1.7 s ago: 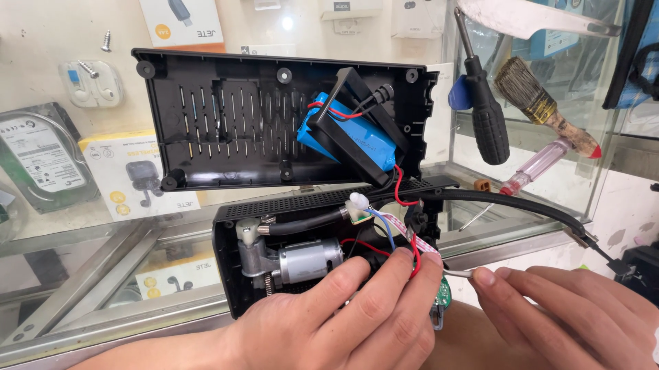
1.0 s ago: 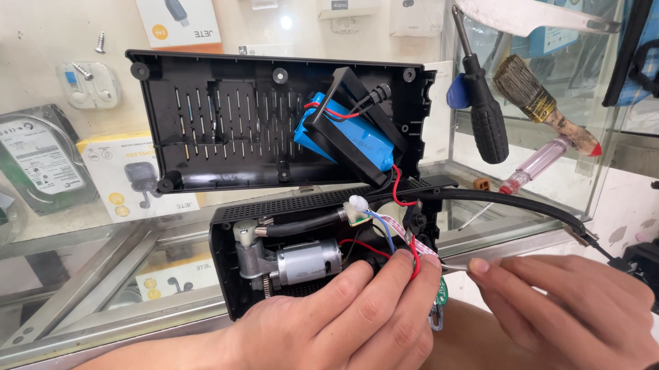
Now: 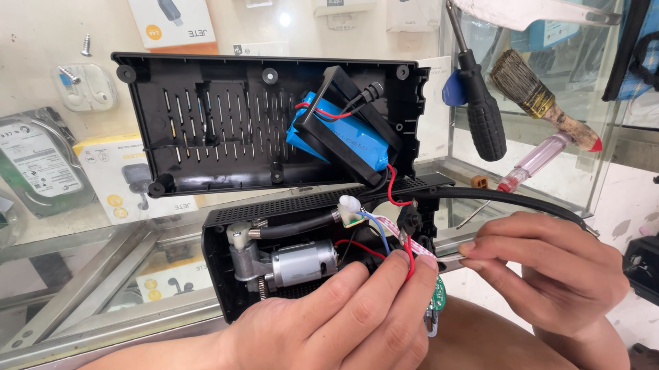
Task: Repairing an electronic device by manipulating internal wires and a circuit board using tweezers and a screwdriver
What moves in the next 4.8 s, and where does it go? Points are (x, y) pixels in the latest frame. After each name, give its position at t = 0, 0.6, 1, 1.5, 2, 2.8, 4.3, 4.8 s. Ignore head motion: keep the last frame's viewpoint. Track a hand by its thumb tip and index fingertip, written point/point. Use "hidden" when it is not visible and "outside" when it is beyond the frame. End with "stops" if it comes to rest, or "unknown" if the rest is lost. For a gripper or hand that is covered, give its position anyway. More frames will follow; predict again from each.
metal tweezers: (453, 260) (458, 266) (456, 266) (454, 259) (452, 258) (457, 259) (493, 309) (563, 238)
green circuit board with wires: (438, 294) (436, 294) (436, 292) (436, 292) (436, 292) (436, 294) (432, 305) (424, 313)
left hand: (428, 334)/(410, 293) (425, 330)/(415, 287) (424, 327)/(413, 289) (423, 332)/(411, 291) (423, 331)/(412, 292) (427, 333)/(423, 282) (419, 341)/(418, 293) (414, 341)/(415, 289)
right hand: (467, 253)/(474, 245) (475, 261)/(487, 264) (473, 257)/(486, 264) (470, 248)/(481, 245) (472, 245)/(479, 241) (471, 248)/(480, 243) (447, 272)/(450, 275) (433, 295)/(465, 289)

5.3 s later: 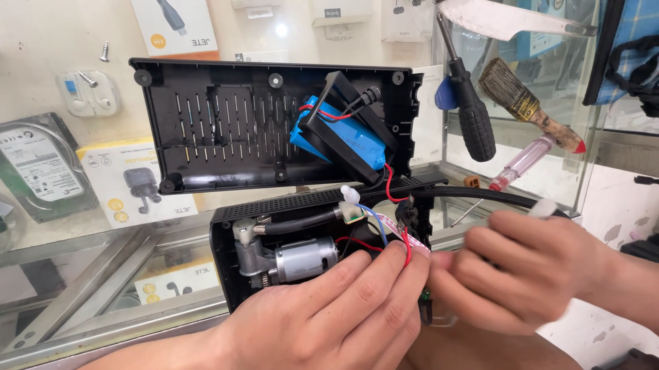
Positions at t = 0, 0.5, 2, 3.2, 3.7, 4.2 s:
metal tweezers: (540, 211) (469, 265) (566, 264) (468, 298) (463, 297) (453, 302)
green circuit board with wires: (425, 295) (427, 285) (441, 274) stops
left hand: (412, 325)/(413, 280) (418, 320)/(406, 285) (428, 311)/(418, 278) (433, 320)/(423, 273) (429, 321)/(420, 278) (426, 317)/(415, 281)
right hand: (434, 264)/(455, 269) (491, 271)/(476, 251) (608, 276)/(598, 255) (485, 341)/(486, 308) (475, 331)/(475, 305) (477, 324)/(473, 302)

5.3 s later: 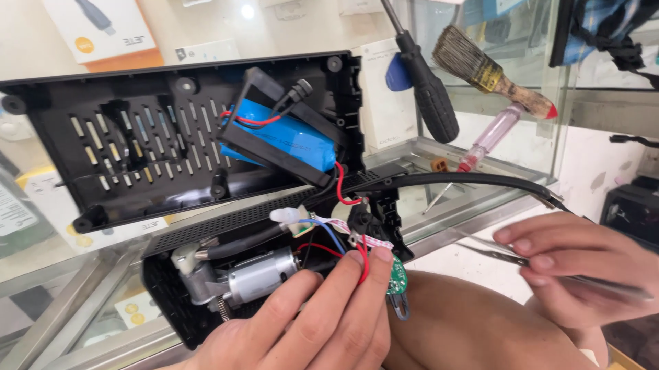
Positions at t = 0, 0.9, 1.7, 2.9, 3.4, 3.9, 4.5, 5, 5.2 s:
metal tweezers: (546, 268) (564, 242) (567, 243) (479, 285) (432, 289) (426, 289) (425, 289) (422, 287) (420, 287)
left hand: (383, 335)/(377, 282) (381, 308)/(377, 281) (382, 308)/(377, 282) (390, 330)/(371, 295) (390, 333)/(369, 292) (387, 331)/(368, 293) (385, 329)/(367, 290) stops
right hand: (531, 267)/(540, 264) (534, 252)/(591, 236) (557, 249)/(587, 241) (499, 315)/(482, 293) (462, 346)/(446, 291) (447, 330)/(441, 285) (458, 329)/(442, 284) (443, 326)/(433, 289) (439, 321)/(430, 287)

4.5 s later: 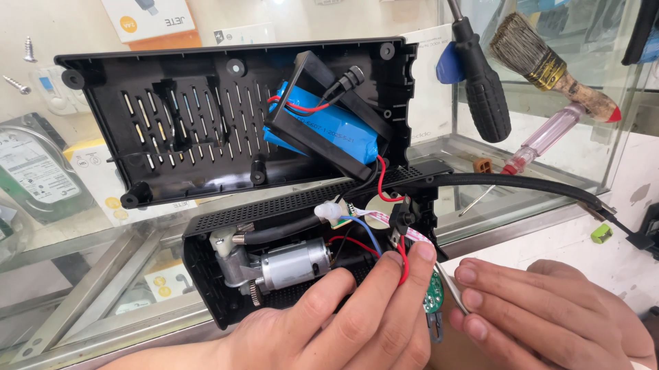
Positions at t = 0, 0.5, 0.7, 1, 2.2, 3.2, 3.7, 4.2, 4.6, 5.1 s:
metal tweezers: (456, 294) (454, 293) (453, 292) (447, 291) (453, 294) (450, 294) (522, 334) (485, 289) (464, 316) (468, 275)
left hand: (426, 337)/(406, 294) (424, 335)/(405, 294) (424, 334)/(407, 292) (421, 329)/(407, 289) (418, 333)/(403, 287) (418, 337)/(406, 290) (420, 323)/(405, 291) (422, 323)/(410, 290) (424, 330)/(408, 289) (424, 329)/(406, 287)
right hand: (487, 338)/(476, 292) (474, 335)/(468, 297) (470, 329)/(466, 295) (460, 315)/(454, 280) (457, 281)/(452, 262) (467, 303)/(465, 300) (480, 276)/(473, 272) (451, 261)/(436, 265) (444, 262)/(449, 267) (459, 278)/(436, 260)

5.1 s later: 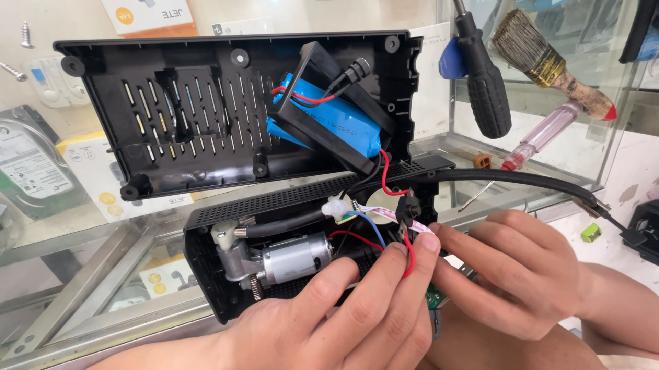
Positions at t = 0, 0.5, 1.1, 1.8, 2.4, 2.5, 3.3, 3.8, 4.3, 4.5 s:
metal tweezers: (466, 271) (447, 297) (454, 303) (461, 310) (520, 288) (580, 291) (567, 281) (532, 292) (490, 299) (504, 305)
green circuit board with wires: (435, 295) (435, 293) (431, 299) (435, 298) (432, 298) (429, 298) (417, 293) (430, 286) stops
left hand: (426, 323)/(407, 283) (424, 321)/(409, 283) (426, 324)/(408, 284) (423, 320)/(410, 285) (419, 322)/(403, 298) (418, 321)/(402, 297) (416, 324)/(403, 279) stops
right hand: (457, 274)/(435, 257) (460, 283)/(436, 255) (448, 274)/(435, 259) (451, 269)/(465, 262) (473, 233)/(507, 231) (517, 227)/(525, 210) (524, 296)/(534, 276) (506, 311)/(503, 284) (483, 309)/(494, 289) (458, 301)/(477, 289)

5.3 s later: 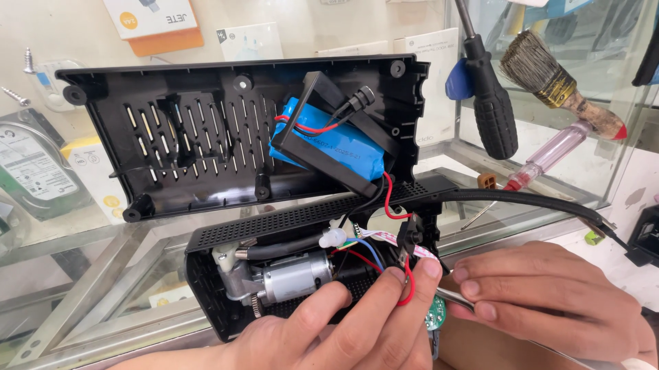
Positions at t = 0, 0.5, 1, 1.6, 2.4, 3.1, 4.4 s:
metal tweezers: (468, 305) (461, 300) (446, 300) (456, 300) (538, 286) (523, 247) (539, 301)
left hand: (430, 342)/(411, 297) (429, 338)/(407, 298) (424, 335)/(407, 299) (425, 333)/(412, 292) (425, 334)/(413, 291) (422, 330)/(419, 288) (424, 322)/(420, 286)
right hand: (467, 320)/(476, 300) (491, 318)/(474, 293) (494, 333)/(466, 299) (487, 324)/(469, 295) (473, 293)/(494, 280) (468, 266)/(488, 260) (464, 295)/(492, 287)

